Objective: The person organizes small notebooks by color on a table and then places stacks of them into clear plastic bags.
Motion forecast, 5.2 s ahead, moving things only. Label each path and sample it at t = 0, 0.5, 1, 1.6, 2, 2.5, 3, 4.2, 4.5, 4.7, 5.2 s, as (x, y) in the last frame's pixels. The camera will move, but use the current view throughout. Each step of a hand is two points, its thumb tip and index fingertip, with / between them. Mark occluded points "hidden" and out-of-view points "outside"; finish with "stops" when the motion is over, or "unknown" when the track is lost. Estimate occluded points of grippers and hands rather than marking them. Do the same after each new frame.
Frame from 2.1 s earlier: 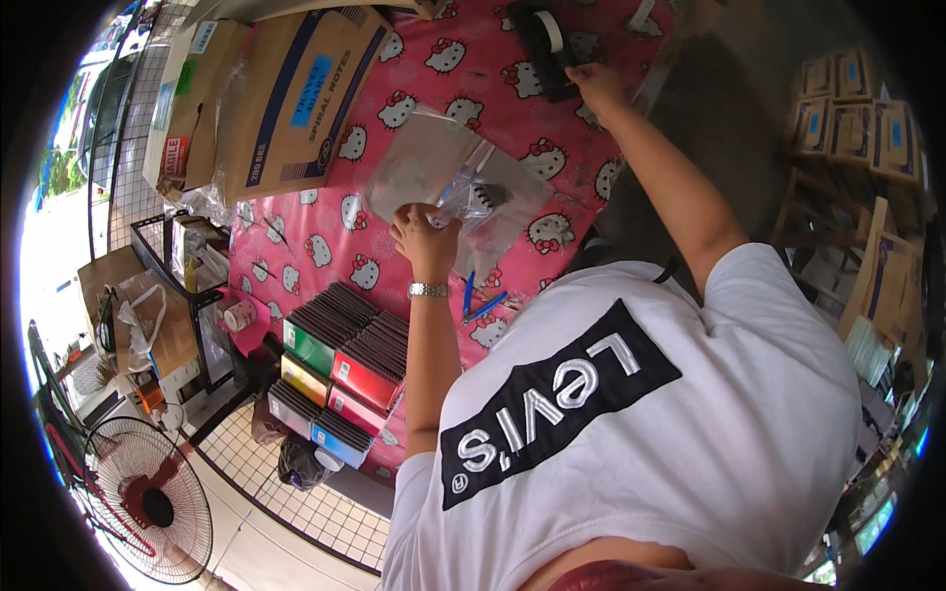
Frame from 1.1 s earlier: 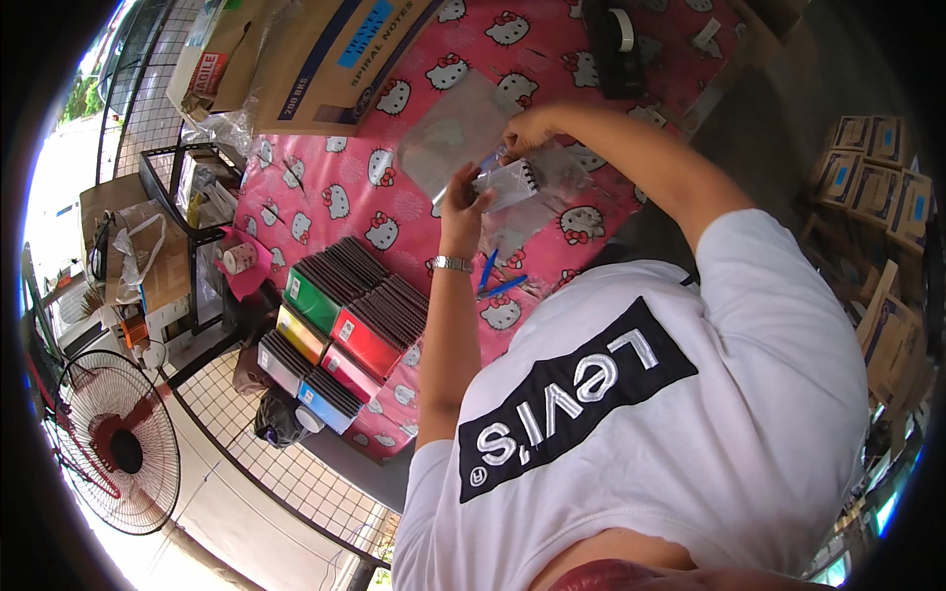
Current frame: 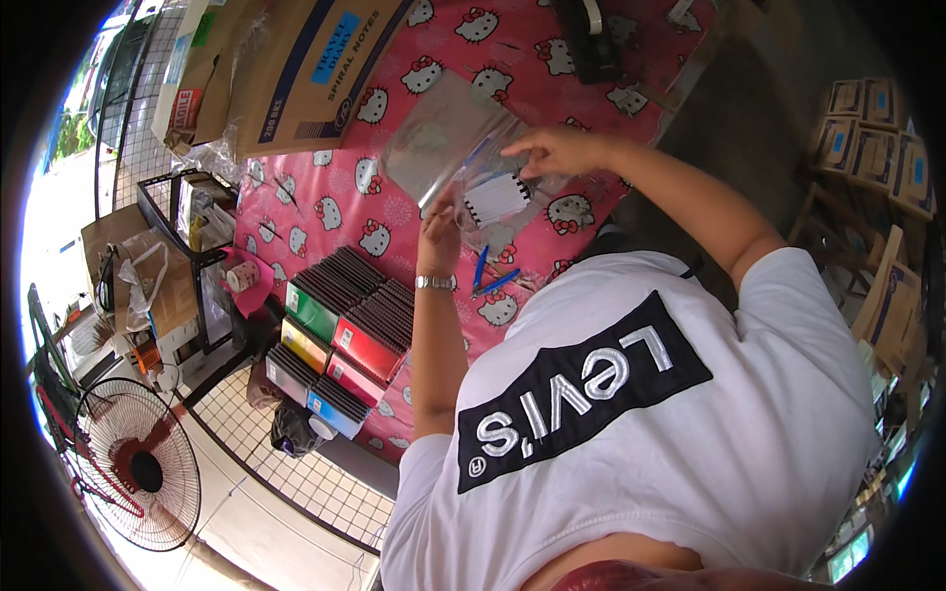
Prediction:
plastic-wrapped notebook bundle: (495, 198) (499, 196) (498, 205) (509, 182) (511, 181) (499, 191) (531, 163) hidden hidden hidden hidden
purple spiral notebook: (285, 383) (285, 383) (285, 383) (285, 383) (285, 383) (285, 383) (285, 383) (285, 383) (285, 371) (280, 382) (360, 418)
yellow spiral notebook: (305, 346) (305, 346) (305, 346) (305, 346) (305, 346) (305, 346) (305, 346) (305, 346) (320, 335) (319, 340) (327, 301)
left hand: (446, 208)/(452, 187) (474, 194)/(473, 174) (484, 219)/(481, 204) (482, 199)/(473, 175) (484, 193)/(483, 171) (478, 199)/(475, 177) (495, 190)/(489, 155) (293, 396)/(292, 399) (293, 367)/(291, 372) (286, 378)/(283, 386) (380, 416)/(371, 414)
right hand: (520, 177)/(501, 156) (499, 185)/(493, 172) (509, 214)/(506, 198) (605, 54)/(606, 55) (566, 110)/(569, 112) (494, 184)/(516, 161) (535, 168)/(527, 115) (295, 337)/(294, 325) (295, 315)/(290, 306) (298, 315)/(296, 306) (308, 295)/(289, 258)

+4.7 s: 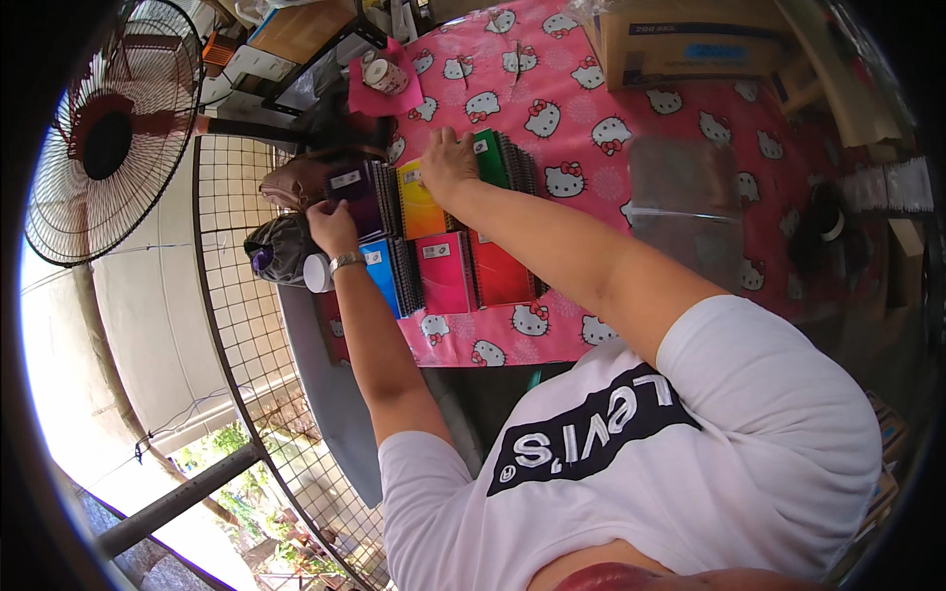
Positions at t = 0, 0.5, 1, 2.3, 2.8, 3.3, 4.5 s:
purple spiral notebook: (355, 201) (445, 325) (495, 342) hidden hidden hidden hidden
yellow spiral notebook: (420, 201) (470, 179) (440, 232) (500, 342) hidden hidden hidden
red spiral notebook: (503, 272) (503, 272) (503, 272) (498, 377) hidden hidden hidden
pink spiral notebook: (443, 273) (443, 273) (443, 273) (435, 283) (500, 389) (532, 369) hidden
blue spiral notebook: (381, 276) (381, 276) (381, 276) (381, 276) (373, 265) (393, 307) (679, 237)
left hand: (343, 200)/(329, 204) (430, 329)/(417, 318) (447, 358)/(456, 328) (476, 377)/(485, 357) (465, 396)/(471, 364) (497, 361)/(508, 342) (663, 264)/(657, 217)
right hand: (433, 161)/(436, 152) (468, 157)/(485, 110) (405, 220)/(397, 163) (431, 264)/(428, 234) (397, 318)/(378, 302) (435, 342)/(409, 324) (684, 265)/(700, 219)

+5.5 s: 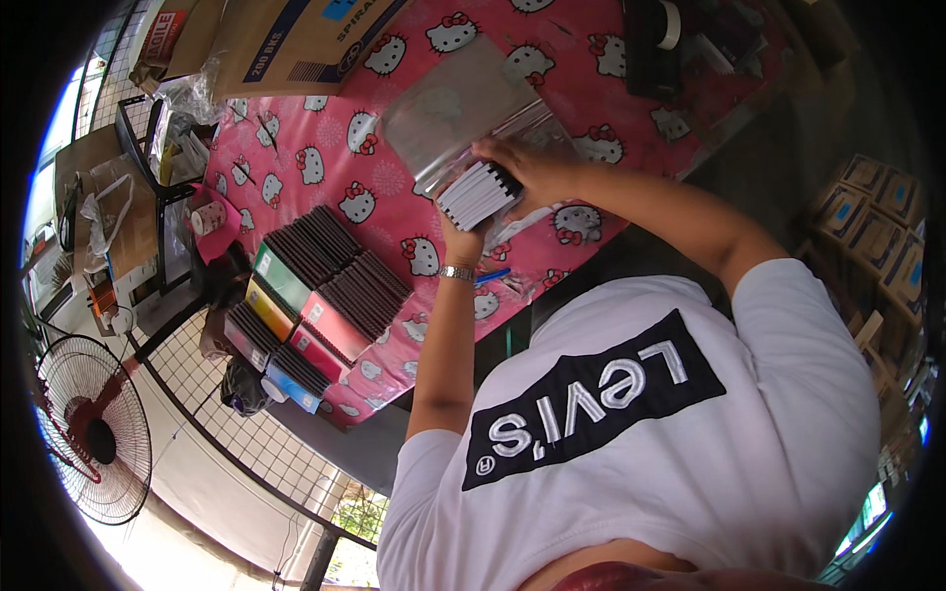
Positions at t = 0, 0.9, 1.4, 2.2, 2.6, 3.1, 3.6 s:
blue spiral notebook: (477, 195) (471, 141) (475, 137) (476, 139) (476, 139) (476, 138) (470, 146)
clear plastic wrapper: (473, 130) (473, 130) (473, 130) (485, 146) (485, 141) (460, 131) (461, 113)
left hand: (497, 215)/(460, 185) (440, 154)/(441, 147) (441, 145)/(447, 144) (477, 226)/(458, 204) (495, 187)/(469, 158) (528, 188)/(494, 149) (455, 131)/(438, 111)
right hand: (510, 208)/(480, 154) (499, 127)/(519, 112) (497, 111)/(506, 112) (481, 224)/(472, 213) (498, 124)/(494, 123) (448, 84)/(441, 76) (463, 125)/(445, 114)

